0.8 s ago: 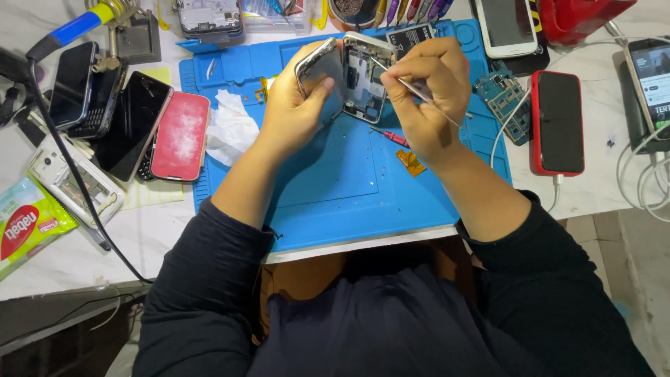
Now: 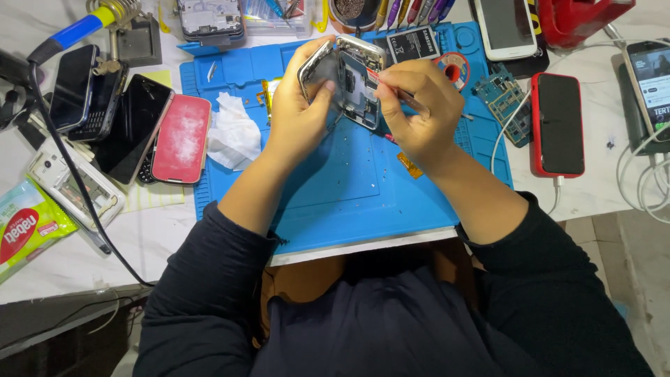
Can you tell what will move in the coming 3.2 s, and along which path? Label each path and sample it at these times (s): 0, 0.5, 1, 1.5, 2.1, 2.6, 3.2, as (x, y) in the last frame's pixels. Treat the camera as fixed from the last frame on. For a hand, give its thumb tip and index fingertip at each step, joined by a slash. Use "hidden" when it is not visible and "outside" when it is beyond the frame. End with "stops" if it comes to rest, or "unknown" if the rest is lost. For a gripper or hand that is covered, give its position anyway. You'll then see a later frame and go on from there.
flat metal pry tool with red and white label: (392, 89) (378, 93) (374, 89) (378, 87) (377, 87) (379, 77) (430, 59)
left hand: (326, 86)/(332, 41) (326, 91)/(337, 45) (322, 92)/(334, 35) (322, 99)/(340, 46) (321, 105)/(344, 57) (314, 98)/(332, 49) (313, 94)/(325, 38)
right hand: (384, 83)/(383, 78) (367, 87)/(374, 91) (367, 88)/(372, 90) (374, 85)/(377, 83) (375, 84)/(379, 83) (378, 80)/(387, 73) (436, 33)/(458, 13)

